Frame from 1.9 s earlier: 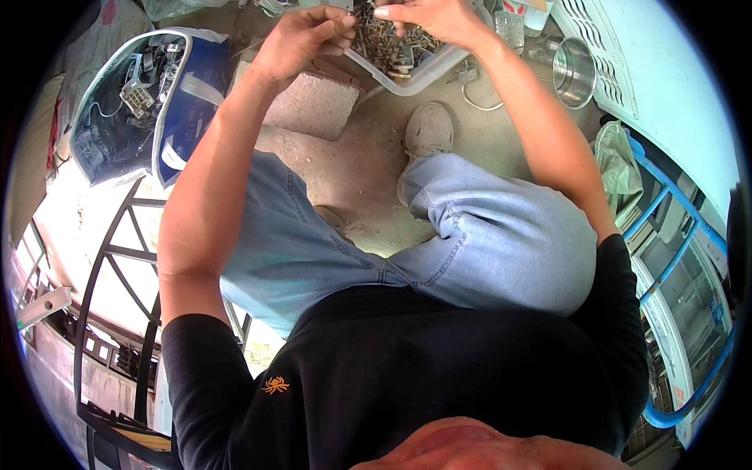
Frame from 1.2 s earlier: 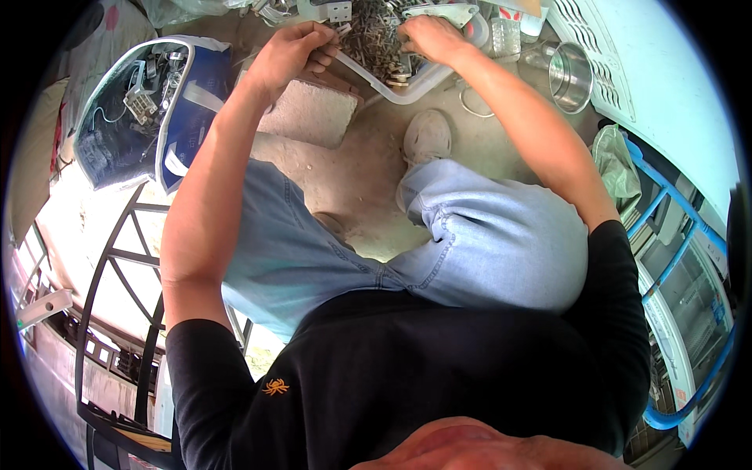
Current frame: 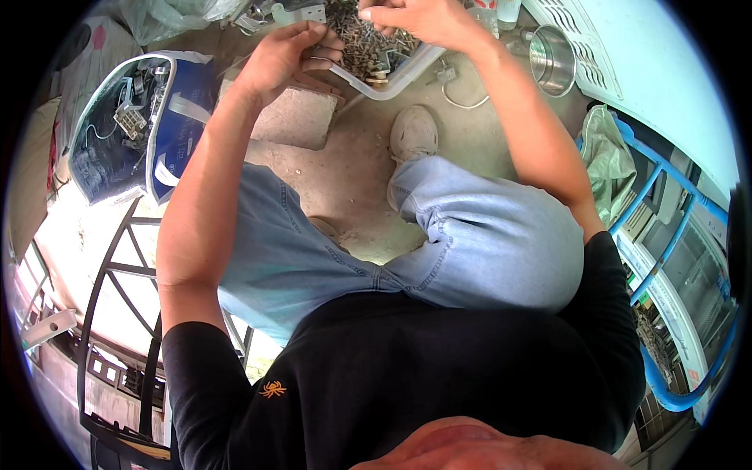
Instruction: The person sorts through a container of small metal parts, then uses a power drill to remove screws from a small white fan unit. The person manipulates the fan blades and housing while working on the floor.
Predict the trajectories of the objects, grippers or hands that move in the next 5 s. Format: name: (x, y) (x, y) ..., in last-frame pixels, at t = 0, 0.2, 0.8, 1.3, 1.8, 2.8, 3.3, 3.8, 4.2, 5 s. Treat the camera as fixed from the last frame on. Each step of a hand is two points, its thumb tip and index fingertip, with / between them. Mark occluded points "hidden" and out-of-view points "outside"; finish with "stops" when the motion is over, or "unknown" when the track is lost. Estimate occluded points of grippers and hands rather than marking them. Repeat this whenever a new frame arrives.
handful of small metal screws: (310, 53) (313, 46) (299, 40) (301, 46) (298, 47) (306, 45) (309, 41) (328, 37) (317, 41) (288, 55)
left hand: (319, 26)/(333, 34) (316, 24)/(337, 28) (297, 22)/(320, 26) (304, 27)/(323, 32) (303, 25)/(322, 32) (291, 16)/(328, 25) (298, 34)/(329, 23) (314, 14)/(347, 20) (305, 10)/(345, 18) (271, 34)/(306, 29)
right hand: (366, 10)/(367, 12) (346, 23)/(343, 23) (372, 74)/(367, 57) (377, 69)/(376, 54) (377, 72)/(374, 54) (396, 32)/(395, 32) (388, 33)/(392, 33) (354, 35)/(351, 25) (339, 41)/(335, 31) (392, 43)/(389, 35)

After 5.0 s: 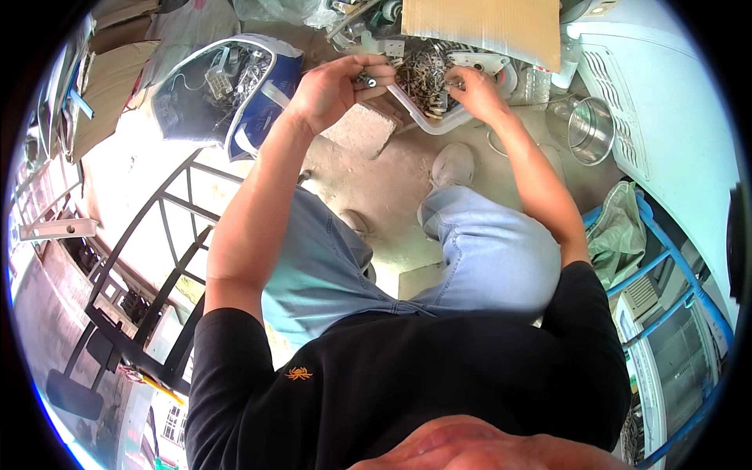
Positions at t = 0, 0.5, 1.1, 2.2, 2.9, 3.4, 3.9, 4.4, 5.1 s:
green cordless power drill: hidden hidden hidden hidden (329, 392) (329, 392) (329, 392) (329, 387) (334, 437)
left hand: (356, 61)/(383, 63) (352, 281)/(364, 285) (317, 428)/(315, 421) outside (361, 468)/(360, 466) (351, 452)/(350, 451) (352, 434)/(350, 432) (345, 420)/(343, 419) (353, 427)/(351, 426)
right hand: (451, 86)/(451, 77) (522, 229)/(533, 237) (296, 369)/(318, 367) (229, 391)/(226, 387) (283, 412)/(280, 409) (313, 433)/(312, 430) (318, 399)/(318, 398) (322, 384)/(325, 382) (329, 434)/(332, 431)

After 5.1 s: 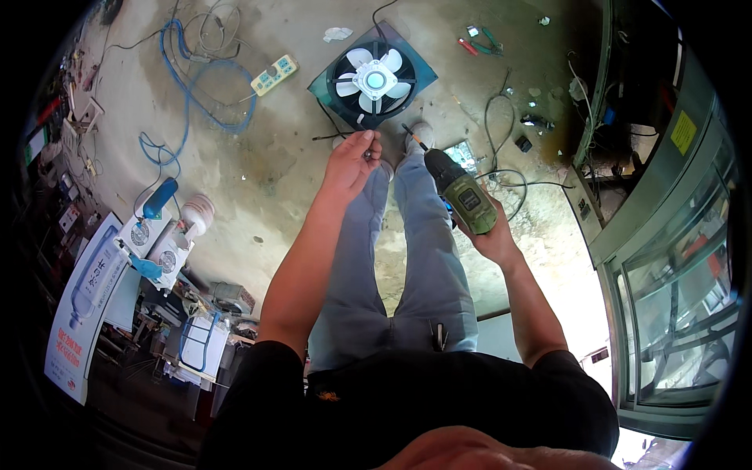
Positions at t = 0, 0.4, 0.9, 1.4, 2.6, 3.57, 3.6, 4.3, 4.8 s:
green cordless power drill: (463, 196) (414, 213) (406, 212) (407, 171) (481, 81) (439, 55) (440, 55) (472, 85) (473, 97)
left hand: (367, 132)/(376, 136) (337, 146)/(347, 152) (336, 149)/(345, 155) (339, 135)/(348, 140) (394, 86)/(379, 92) (394, 92)/(378, 85) (394, 92)/(379, 85) (389, 91)/(372, 82) (378, 88)/(366, 82)
right hand: (456, 217)/(458, 191) (417, 233)/(412, 215) (411, 240)/(407, 220) (420, 207)/(408, 175) (482, 118)/(478, 103) (444, 80)/(445, 70) (445, 80)/(446, 71) (471, 109)/(467, 105) (471, 122)/(468, 114)

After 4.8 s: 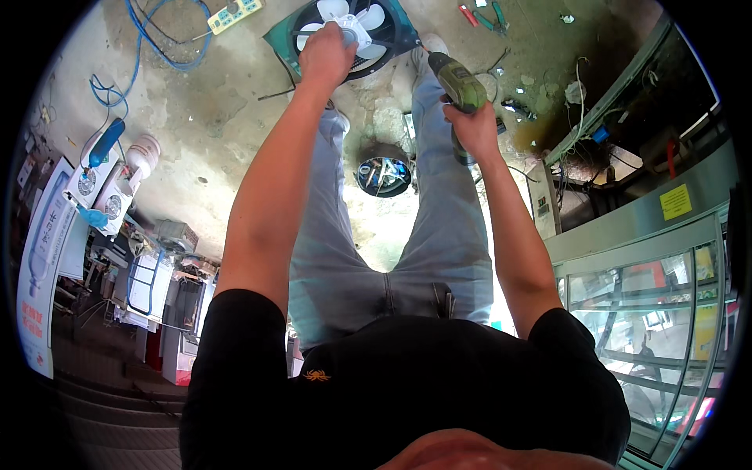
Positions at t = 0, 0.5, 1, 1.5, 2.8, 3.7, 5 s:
green cordless power drill: (458, 85) (455, 88) (451, 76) (444, 61) (448, 38) (445, 55) (441, 55)
left hand: (348, 45)/(335, 36) (305, 59)/(306, 51) (354, 53)/(334, 50) (360, 50)/(341, 45) (291, 44)/(281, 44) (299, 42)/(285, 46) (301, 43)/(294, 49)
right hand: (447, 108)/(446, 97) (443, 112)/(444, 99) (443, 100)/(441, 87) (436, 86)/(438, 75) (428, 49)/(427, 28) (423, 59)/(426, 40) (420, 59)/(423, 41)

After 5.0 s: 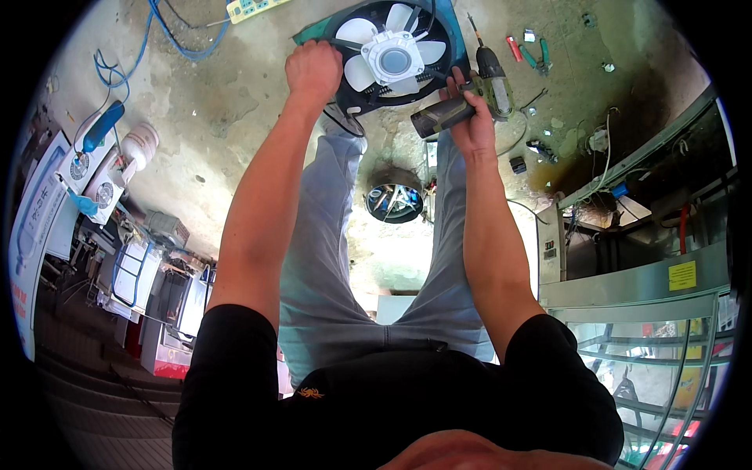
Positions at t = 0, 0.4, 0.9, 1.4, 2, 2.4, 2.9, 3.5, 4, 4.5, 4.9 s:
green cordless power drill: (489, 93) (488, 92) (489, 90) (488, 93) (483, 96) (483, 96) (482, 95) (481, 97) (480, 103) stops
right hand: (466, 94)/(470, 72) (466, 93)/(470, 73) (466, 91)/(469, 71) (466, 94)/(470, 74) (459, 100)/(465, 79) (459, 98)/(465, 78) (459, 96)/(463, 78) (457, 99)/(463, 80) (454, 105)/(461, 85) stops

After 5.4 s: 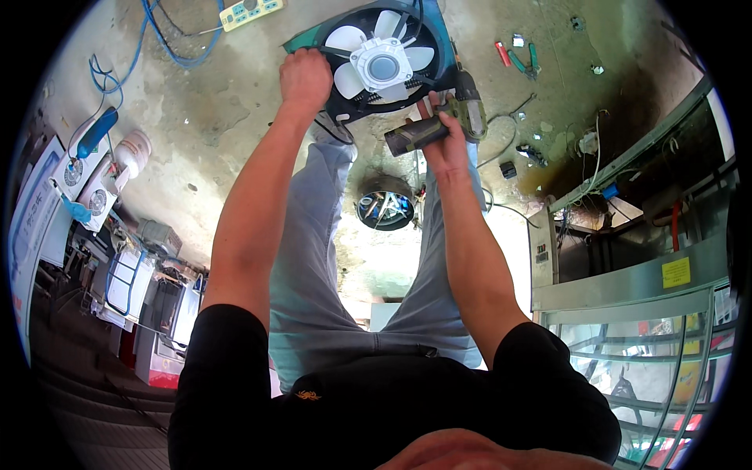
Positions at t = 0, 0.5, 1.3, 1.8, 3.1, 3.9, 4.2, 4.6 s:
green cordless power drill: (465, 113) (467, 111) (476, 113) (488, 111) (475, 71) (457, 65) stops
left hand: (322, 58)/(314, 63) (320, 59)/(313, 63) (325, 74)/(327, 67) (321, 71)/(327, 77) (396, 70)/(335, 69) (393, 72)/(346, 73) (392, 74)/(348, 75) (392, 78)/(353, 77)
right hand: (441, 116)/(447, 97) (442, 115)/(448, 94) (452, 117)/(458, 95) (465, 113)/(470, 92) (466, 97)/(468, 91) (460, 91)/(468, 70) (458, 87)/(467, 67) (460, 85)/(470, 70)

